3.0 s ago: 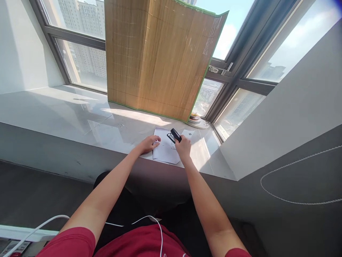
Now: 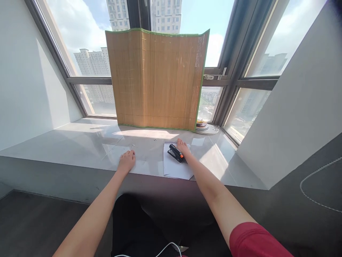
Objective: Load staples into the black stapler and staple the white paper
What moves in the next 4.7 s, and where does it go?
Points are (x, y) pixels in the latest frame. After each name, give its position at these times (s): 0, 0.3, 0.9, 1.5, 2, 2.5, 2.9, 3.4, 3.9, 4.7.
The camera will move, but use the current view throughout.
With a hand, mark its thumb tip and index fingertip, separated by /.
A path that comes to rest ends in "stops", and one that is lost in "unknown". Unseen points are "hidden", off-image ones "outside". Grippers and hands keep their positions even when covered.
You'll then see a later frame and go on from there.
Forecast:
black stapler: (176, 153) (175, 154) (175, 154) (176, 154) (176, 151) (178, 151) (178, 151) (178, 151) (177, 151) (161, 157)
left hand: (133, 157)/(134, 156) (146, 154)/(141, 150) (158, 151)/(161, 147) (166, 155)/(167, 152) (167, 156)/(167, 152) (167, 155)/(167, 153) (168, 155)/(167, 152) (167, 156)/(166, 151) (169, 156)/(166, 150) (144, 152)/(152, 146)
right hand: (175, 146)/(178, 140) (175, 146)/(177, 141) (176, 146)/(177, 142) (177, 146)/(176, 147) (183, 155)/(180, 150) (187, 147)/(185, 148) (191, 144)/(187, 151) (188, 147)/(191, 154) (181, 150)/(183, 145) (165, 162)/(159, 162)

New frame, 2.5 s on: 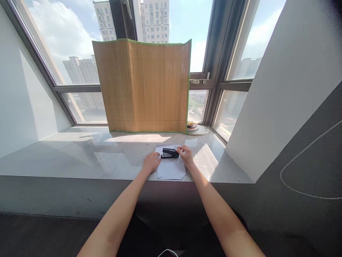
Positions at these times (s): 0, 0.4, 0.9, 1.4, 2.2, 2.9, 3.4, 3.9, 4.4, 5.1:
black stapler: (170, 153) (170, 154) (170, 154) (169, 154) (153, 161) (172, 150) (170, 151) (173, 152) stops
small strip of staples: hidden hidden hidden hidden hidden (140, 163) (142, 163) (142, 161) (177, 144) (184, 145)
left hand: (159, 159)/(160, 156) (160, 159)/(159, 155) (160, 159)/(158, 154) (161, 160)/(158, 154) (136, 158)/(144, 151) (138, 157)/(144, 151) (140, 156)/(147, 151) stops
right hand: (178, 149)/(177, 150) (182, 146)/(178, 153) (179, 149)/(182, 156) (172, 153)/(174, 147) (156, 166)/(150, 166) (172, 151)/(172, 148) (163, 151)/(162, 151) (146, 161)/(143, 161) (180, 144)/(180, 144) (193, 147)/(191, 146)

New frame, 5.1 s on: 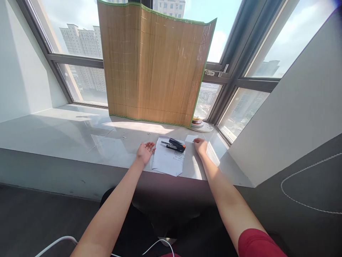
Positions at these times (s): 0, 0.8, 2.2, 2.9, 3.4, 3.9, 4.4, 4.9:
small strip of staples: (149, 133) hidden hidden hidden (162, 143) (164, 145) hidden hidden
small strip of staples: (190, 140) (195, 142) stops
left hand: (143, 143)/(149, 143) (149, 142)/(150, 142) (149, 145)/(154, 144) (156, 146)/(158, 145) (162, 145)/(164, 145) (165, 147)/(165, 145) (164, 147)/(163, 142) (164, 148)/(163, 143)
right hand: (196, 143)/(194, 141) (198, 143)/(196, 141) (178, 150)/(176, 145) stops

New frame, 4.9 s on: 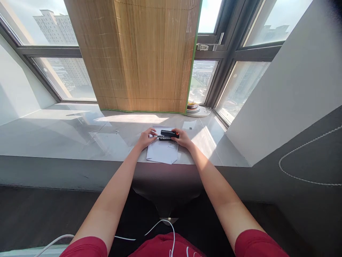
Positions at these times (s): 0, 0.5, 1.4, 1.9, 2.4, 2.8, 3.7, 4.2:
black stapler: (169, 135) (171, 134) (169, 135) (166, 135) (166, 135) (165, 135) (180, 136) (191, 145)
left hand: (158, 137)/(156, 133) (157, 137)/(155, 132) (158, 137)/(155, 133) (160, 137)/(157, 135) (160, 136)/(155, 133) (160, 137)/(155, 135) (162, 145)/(164, 141) (163, 144)/(165, 139)
right hand: (172, 138)/(171, 133) (174, 136)/(173, 132) (173, 137)/(172, 132) (169, 137)/(169, 133) (168, 136)/(169, 133) (168, 137)/(168, 134) (184, 137)/(183, 134) (194, 146)/(193, 143)

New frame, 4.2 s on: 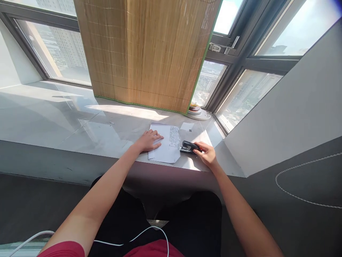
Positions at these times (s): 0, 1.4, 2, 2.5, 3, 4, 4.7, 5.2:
black stapler: (190, 148) (176, 142) (175, 142) (175, 143) (177, 142) (189, 135) (183, 140) (185, 142)
white paper sheets: (165, 143) (167, 143) (167, 143) (167, 143) (167, 143) (168, 143) (185, 153) (187, 152)
left hand: (160, 143)/(163, 138) (174, 163)/(181, 155) (175, 164)/(181, 155) (175, 163)/(181, 156) (174, 163)/(180, 155) (170, 152)/(172, 152) (159, 135)/(159, 141) (158, 135)/(157, 142)
right hand: (193, 150)/(192, 146) (185, 149)/(175, 141) (185, 150)/(175, 141) (183, 151)/(174, 143) (185, 149)/(176, 141) (189, 139)/(191, 133) (182, 143)/(182, 140) (191, 127)/(190, 130)

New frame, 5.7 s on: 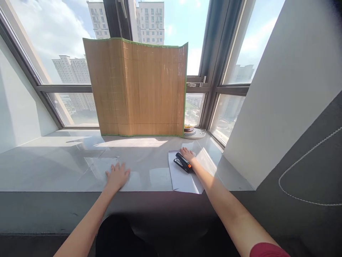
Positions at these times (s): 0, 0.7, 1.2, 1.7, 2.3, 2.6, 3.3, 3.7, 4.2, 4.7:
black stapler: (183, 163) (146, 161) (165, 161) (168, 161) (167, 160) (170, 160) (169, 159) (170, 160) (168, 161) (171, 157)
white paper sheets: (185, 172) (147, 170) (167, 171) stops
left hand: (130, 167)/(128, 163) (127, 166)/(128, 162) (128, 167)/(130, 164) (157, 163)/(159, 158) (159, 164)/(159, 159) (160, 164)/(159, 158) (154, 158)/(156, 155) (145, 155)/(150, 152) (150, 159)/(157, 157) (153, 163)/(157, 158)
right hand: (179, 153)/(178, 149) (147, 153)/(150, 145) (166, 153)/(168, 146) (169, 151)/(169, 146) (171, 164)/(169, 159) (175, 161)/(172, 156) (179, 155)/(176, 155) (172, 163)/(172, 159) (173, 165)/(167, 166) (175, 160)/(174, 157)

